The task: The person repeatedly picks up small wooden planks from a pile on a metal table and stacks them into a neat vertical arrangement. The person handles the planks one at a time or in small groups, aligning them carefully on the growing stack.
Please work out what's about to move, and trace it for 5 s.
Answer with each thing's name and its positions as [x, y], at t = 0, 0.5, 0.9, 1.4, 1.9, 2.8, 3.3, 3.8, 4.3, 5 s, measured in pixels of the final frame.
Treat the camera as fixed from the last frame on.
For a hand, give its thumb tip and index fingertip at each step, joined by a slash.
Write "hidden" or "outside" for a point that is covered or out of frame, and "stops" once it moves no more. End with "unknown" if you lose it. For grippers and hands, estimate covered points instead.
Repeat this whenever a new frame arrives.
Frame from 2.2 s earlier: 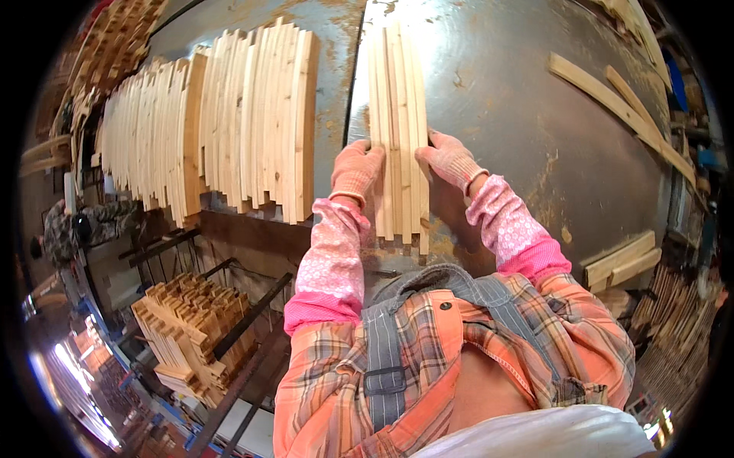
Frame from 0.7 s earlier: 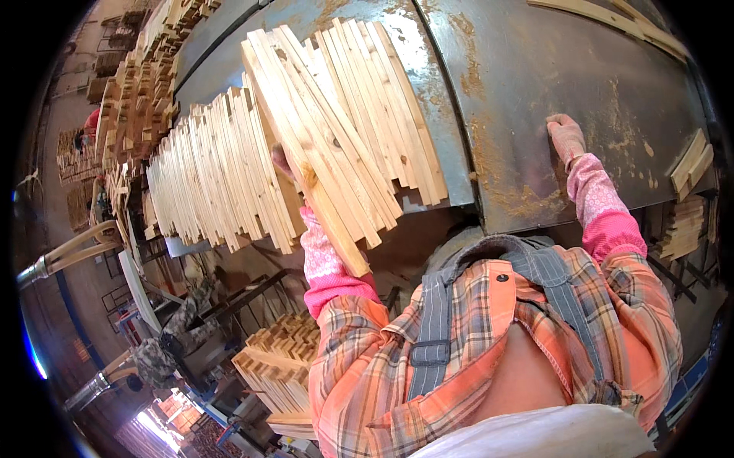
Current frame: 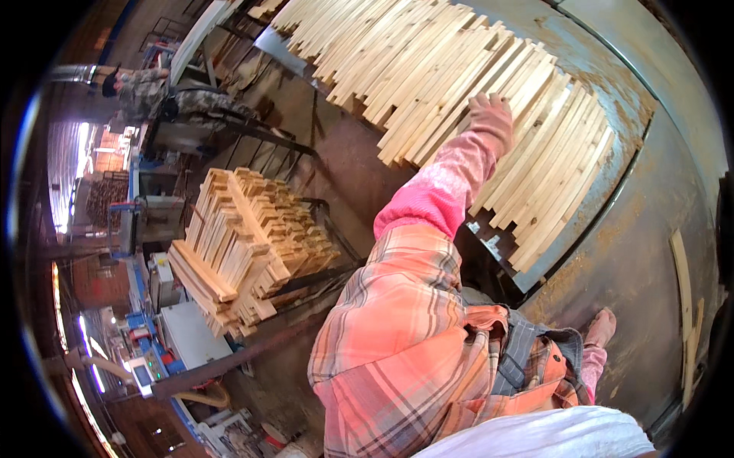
bundle of pale wooden planks: [473, 105] [524, 95] [501, 102] stops
long pale wooden plank: [682, 281] [682, 281] [682, 281] [679, 292] [709, 323] [655, 265] [624, 257] [608, 265] [600, 256] [587, 237]
pair of pale wooden planks: hidden [692, 368] [692, 368] [692, 368] [685, 351] [650, 311] [642, 303] [636, 284] [629, 270] [601, 253]
tan wooden plank: hidden hidden hidden hidden hidden hidden [639, 309] [639, 309] [639, 309] [650, 272]
left hand: [506, 128]/[498, 101] [506, 141]/[491, 107] [654, 234]/[667, 216] [663, 258]/[667, 247] [704, 309]/[705, 297] [618, 293]/[618, 268] [590, 284]/[590, 250] [579, 275]/[582, 295] [567, 267]/[576, 288] [574, 281]/[569, 232]
right hand: [603, 310]/[600, 308] [601, 309]/[600, 306] [610, 319]/[608, 312] [662, 365]/[660, 363] [688, 354]/[683, 352] [635, 309]/[642, 305] [625, 321]/[640, 311] [624, 294]/[641, 300] [615, 276]/[627, 275] [603, 266]/[622, 264]

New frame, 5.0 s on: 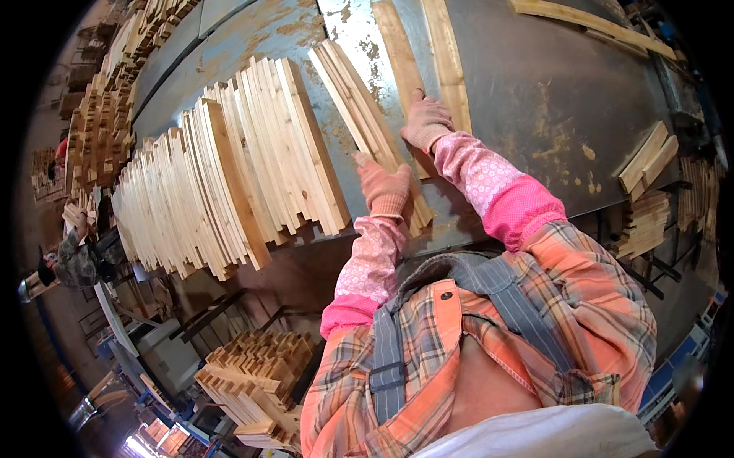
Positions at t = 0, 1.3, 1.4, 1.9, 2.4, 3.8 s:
long pale wooden plank: [361, 137] [307, 149] [267, 172] [229, 179] [238, 166] hidden
pair of pale wooden planks: [376, 132] [318, 146] [275, 171] [237, 174] [253, 162] hidden
light wooden plank with darker grain: [447, 63] [446, 99] [417, 110] [309, 147] [318, 135] hidden
small bunch of wooden planks: hidden [505, 6] [505, 6] [505, 6] [505, 6] [571, 2]
left hand: [404, 167]/[351, 154] [312, 155]/[303, 153] [280, 170]/[265, 168] [264, 203]/[245, 195] [256, 211]/[237, 208] [538, 23]/[521, 20]
right hand: [408, 124]/[423, 96] [456, 146]/[447, 142] [437, 155]/[430, 150] [336, 192]/[349, 186] [407, 171]/[409, 166] [552, 16]/[549, 34]

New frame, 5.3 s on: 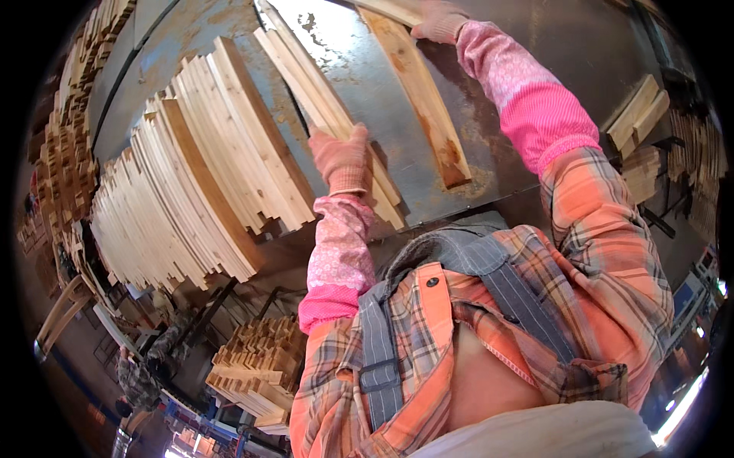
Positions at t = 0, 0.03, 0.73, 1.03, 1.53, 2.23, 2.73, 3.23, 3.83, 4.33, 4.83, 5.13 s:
small bunch of wooden planks: [327, 114] [328, 113] [333, 120] [336, 127] [314, 124] [186, 168] [208, 145] hidden hidden hidden hidden hidden
yellowish wooden plank: [392, 10] [394, 11] [359, 121] [361, 133] [326, 121] hidden hidden hidden hidden hidden hidden hidden
brown-stained wooden plank: [420, 97] [420, 97] [413, 82] [363, 107] [339, 114] [221, 163] hidden hidden hidden hidden hidden hidden
dark-marked wooden planks: hidden hidden hidden hidden hidden outside outside outside outside outside [360, 30] [395, 27]
two light wooden planks: hidden hidden hidden hidden hidden hidden outside outside outside [503, 10] [363, 68] [376, 73]
left hand: [359, 128]/[314, 128] [355, 128]/[311, 126] [362, 124]/[291, 122] [357, 117]/[289, 120] [331, 111]/[309, 100] [219, 175]/[194, 173] [264, 43]/[237, 18] outside outside [372, 51]/[384, 55] [375, 77]/[325, 84] [379, 81]/[316, 81]
right hand: [410, 36]/[416, 11] [408, 38]/[412, 14] [422, 132]/[434, 90] [387, 147]/[376, 124] [405, 125]/[400, 123] [414, 109]/[424, 114] [425, 105]/[423, 108] outside outside [489, 7]/outside [397, 97]/[397, 81] outside

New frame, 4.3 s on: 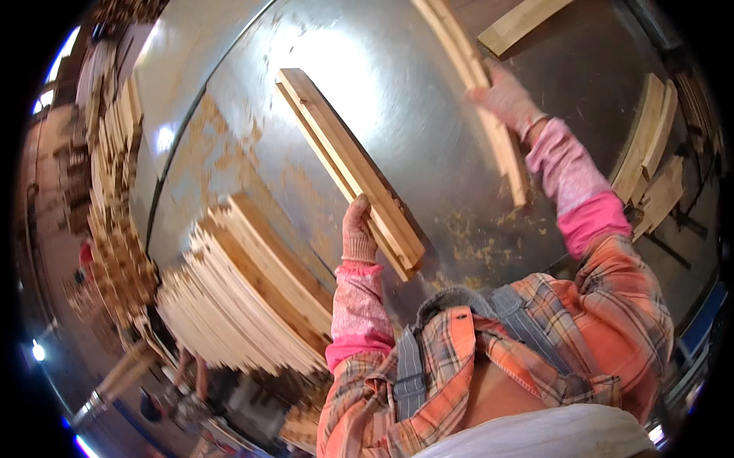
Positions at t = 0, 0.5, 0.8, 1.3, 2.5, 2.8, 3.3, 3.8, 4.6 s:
dark-marked wooden planks: [350, 172] [337, 219] [365, 211] [349, 199] [331, 317] [328, 330] [314, 337] [310, 328] [296, 313]
two light wooden planks: [482, 92] [361, 209] [374, 207] [368, 197] [350, 285] [345, 297] [333, 308] [327, 307] [316, 291]
knotty wooden planks: [522, 21] [522, 21] [465, 58] [489, 10] [432, 234] [396, 268] [339, 311] [333, 307] [320, 300]
left hand: [362, 200]/[376, 191] [375, 210]/[335, 218] [379, 211]/[327, 220] [383, 212]/[336, 220] [299, 284]/[314, 255] [278, 281]/[289, 267] [274, 286]/[272, 283] [302, 285]/[266, 285] [276, 332]/[263, 324]
right hand: [466, 97]/[472, 71] [395, 234]/[395, 208] [466, 57]/[442, 34] [499, 6]/outside [416, 195]/[408, 200] [357, 213]/[361, 217] [298, 266]/[318, 250] [305, 263]/[319, 259] [328, 275]/[330, 269]

